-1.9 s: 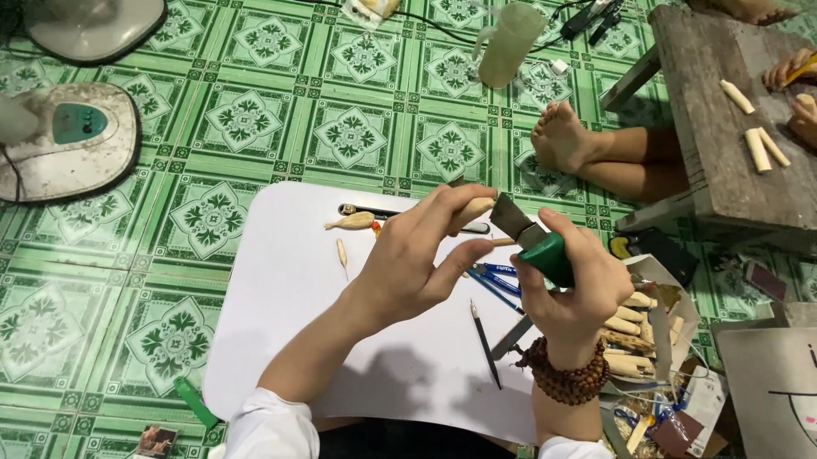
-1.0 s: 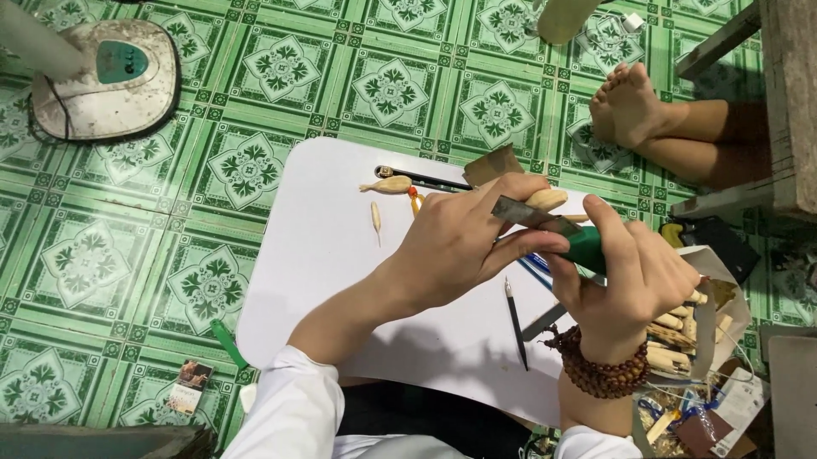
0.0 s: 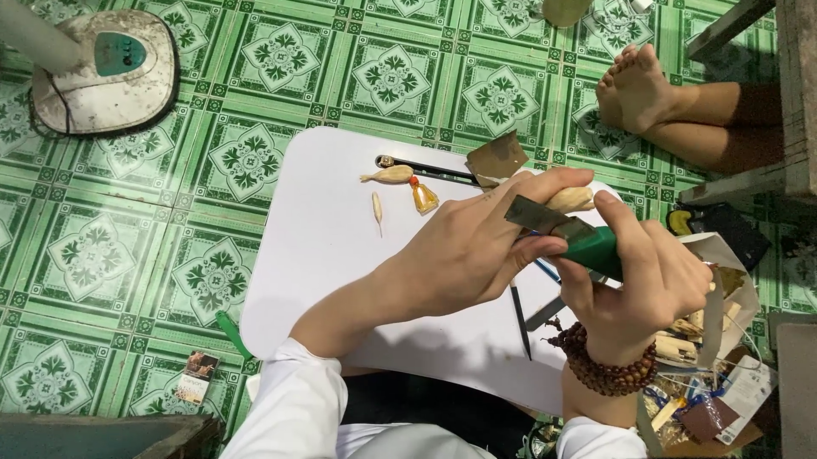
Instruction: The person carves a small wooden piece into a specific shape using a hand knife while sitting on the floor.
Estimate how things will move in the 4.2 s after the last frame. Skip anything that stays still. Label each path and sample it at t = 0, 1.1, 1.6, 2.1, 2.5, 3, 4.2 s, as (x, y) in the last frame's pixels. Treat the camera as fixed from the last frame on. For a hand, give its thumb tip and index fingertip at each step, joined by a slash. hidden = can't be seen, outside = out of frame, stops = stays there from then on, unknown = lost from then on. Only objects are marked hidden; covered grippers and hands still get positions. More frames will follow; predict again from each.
green-handled utility knife: (583, 242) (579, 226) (583, 229) (658, 214) (603, 220) (576, 220) (587, 226)
small wooden carving piece: (567, 200) (552, 182) (560, 184) (534, 187) (529, 169) (547, 174) (554, 187)
left hand: (557, 242)/(577, 182) (554, 220)/(567, 166) (564, 233)/(575, 165) (552, 213)/(555, 166) (519, 181)/(549, 162) (555, 229)/(575, 143) (559, 234)/(559, 178)
right hand: (566, 266)/(606, 195) (562, 248)/(599, 185) (563, 250)/(590, 192) (625, 222)/(665, 178) (579, 241)/(602, 183) (555, 242)/(576, 185) (565, 246)/(603, 182)

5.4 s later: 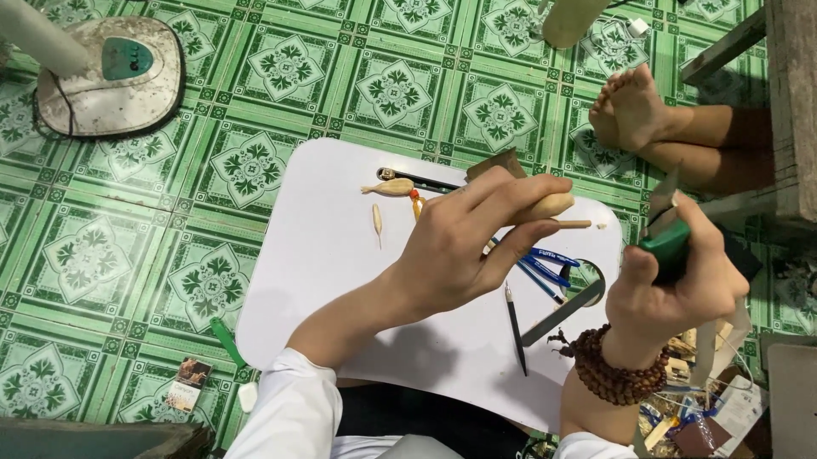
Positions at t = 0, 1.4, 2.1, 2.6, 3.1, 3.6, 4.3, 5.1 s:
green-handled utility knife: (665, 238) (588, 245) (575, 252) (577, 245) (584, 247) (587, 255) (586, 255) (577, 250)
small wooden carving piece: (545, 207) (541, 206) (547, 216) (548, 207) (555, 207) (567, 221) (562, 217) (551, 214)
left hand: (549, 225)/(560, 186) (521, 228)/(563, 189) (551, 268)/(579, 195) (549, 246)/(557, 193) (555, 257)/(560, 196) (565, 265)/(570, 205) (568, 268)/(571, 200) (553, 259)/(553, 199)
right hand: (639, 258)/(666, 200) (575, 269)/(582, 206) (564, 277)/(579, 217) (565, 266)/(599, 203) (569, 267)/(593, 203) (576, 276)/(602, 206) (572, 276)/(601, 204) (566, 269)/(600, 202)

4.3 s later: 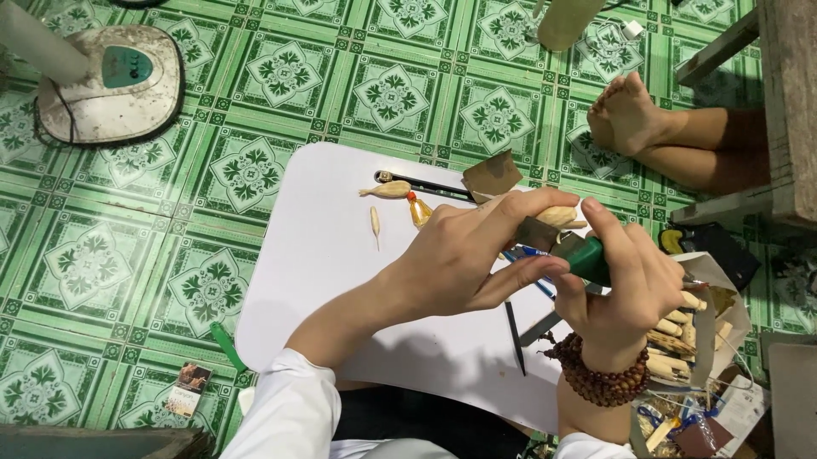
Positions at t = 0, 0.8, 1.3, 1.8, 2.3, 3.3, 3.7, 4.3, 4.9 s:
green-handled utility knife: (578, 254) (570, 249) (573, 246) (564, 245) (563, 239) (576, 237) (567, 237) (593, 231) (572, 233)
small wooden carving piece: (554, 217) (543, 214) (544, 209) (529, 202) (528, 200) (546, 189) (551, 198) (519, 193) (550, 178)
left hand: (560, 267)/(562, 200) (546, 259)/(545, 199) (547, 255)/(550, 196) (545, 248)/(555, 187) (543, 240)/(552, 184) (550, 235)/(557, 179) (546, 236)/(564, 182) (528, 203)/(546, 189) (526, 212)/(571, 157)
right hand: (564, 274)/(593, 204) (559, 268)/(592, 202) (557, 265)/(595, 199) (544, 260)/(577, 196) (544, 252)/(578, 192) (550, 252)/(586, 190) (552, 256)/(586, 194) (563, 241)/(600, 180) (543, 243)/(577, 186)

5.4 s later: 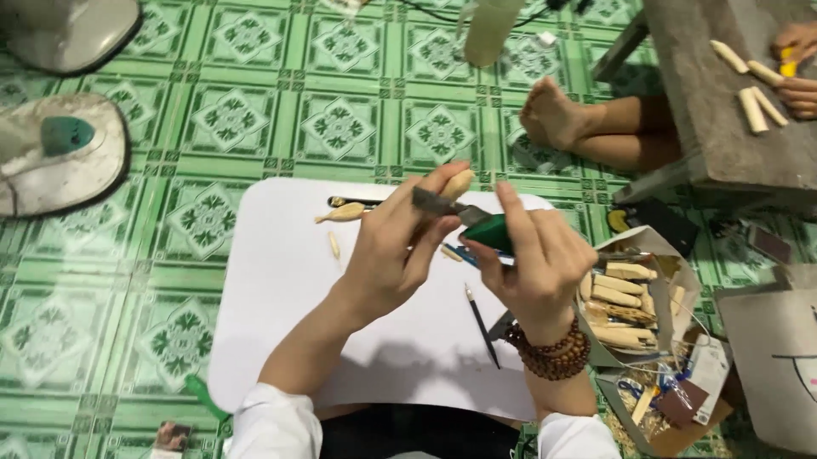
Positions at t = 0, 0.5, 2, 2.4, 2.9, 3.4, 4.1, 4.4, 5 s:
green-handled utility knife: (484, 226) (486, 234) (493, 237) (480, 242) (480, 237) (482, 236) (485, 237) (480, 234) (496, 232)
small wooden carving piece: (454, 186) (462, 193) (454, 199) (462, 209) (459, 205) (453, 201) (459, 202) (448, 192) (442, 215)
left hand: (460, 216)/(467, 162) (461, 235)/(470, 180) (440, 223)/(456, 190) (462, 249)/(469, 191) (457, 239)/(470, 195) (458, 237)/(460, 195) (461, 240)/(465, 179) (457, 231)/(455, 167) (462, 231)/(447, 187)
right hand: (461, 241)/(498, 180) (476, 253)/(495, 195) (478, 260)/(498, 199) (469, 258)/(486, 203) (471, 255)/(494, 195) (468, 257)/(494, 196) (474, 256)/(495, 197) (468, 251)/(487, 193) (480, 251)/(517, 190)

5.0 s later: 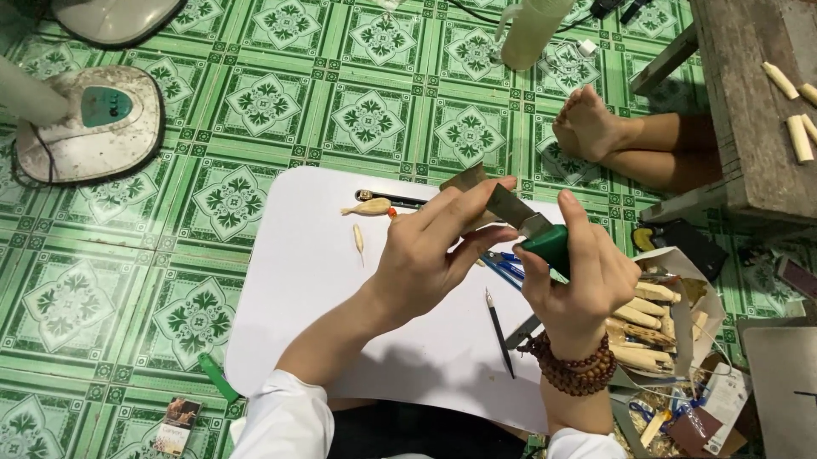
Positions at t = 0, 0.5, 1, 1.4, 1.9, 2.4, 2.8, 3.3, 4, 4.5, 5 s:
green-handled utility knife: (541, 237) (532, 243) (558, 243) (535, 246) (531, 243) (544, 245) (534, 237) (531, 239) (531, 236) (525, 243) (525, 243)
small wooden carving piece: (489, 214) (504, 202) (494, 203) (500, 206) (507, 207) (509, 202) (512, 200) (507, 198) (499, 198) (496, 208) (497, 208)
left hand: (507, 233)/(498, 186) (511, 241)/(507, 184) (514, 241)/(506, 167) (483, 238)/(508, 186) (508, 243)/(519, 189) (519, 253)/(517, 172) (510, 235)/(519, 187) (507, 234)/(513, 171) (501, 227)/(500, 192) (514, 246)/(523, 189) (511, 242)/(517, 198)
right hand: (524, 255)/(567, 197) (519, 257)/(546, 199) (541, 263)/(567, 202) (521, 263)/(544, 206) (525, 260)/(550, 201) (532, 266)/(559, 203) (524, 254)/(555, 196) (519, 256)/(545, 198) (512, 250)/(554, 196) (508, 260)/(531, 200) (506, 259)/(533, 197)

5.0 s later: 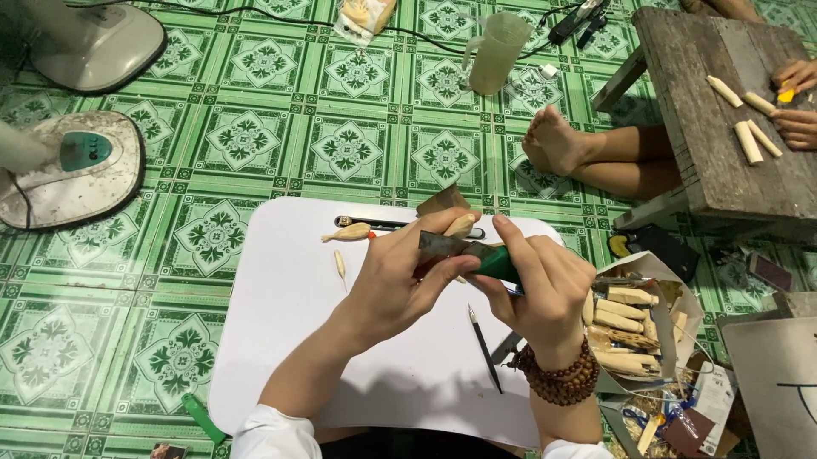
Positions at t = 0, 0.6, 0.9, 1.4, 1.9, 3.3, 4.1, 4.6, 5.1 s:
green-handled utility knife: (489, 259) (502, 261) (496, 266) (536, 252) (493, 261) (535, 255) (535, 248) (498, 262) (554, 250)
small wooden carving piece: (458, 228) (466, 226) (477, 233) (461, 228) (479, 228) (450, 235) (450, 248) (467, 228) (463, 241)
left hand: (474, 259)/(475, 217) (482, 272)/(479, 207) (479, 273)/(484, 214) (480, 253)/(476, 202) (479, 268)/(492, 218) (481, 258)/(469, 224) (473, 253)/(479, 230) (479, 271)/(481, 208) (490, 279)/(483, 219)
right hand: (472, 275)/(493, 215) (491, 279)/(510, 221) (486, 284)/(504, 225) (514, 267)/(553, 210) (485, 284)/(499, 226) (512, 269)/(556, 213) (514, 262)/(557, 205) (488, 283)/(499, 222) (534, 268)/(563, 208)

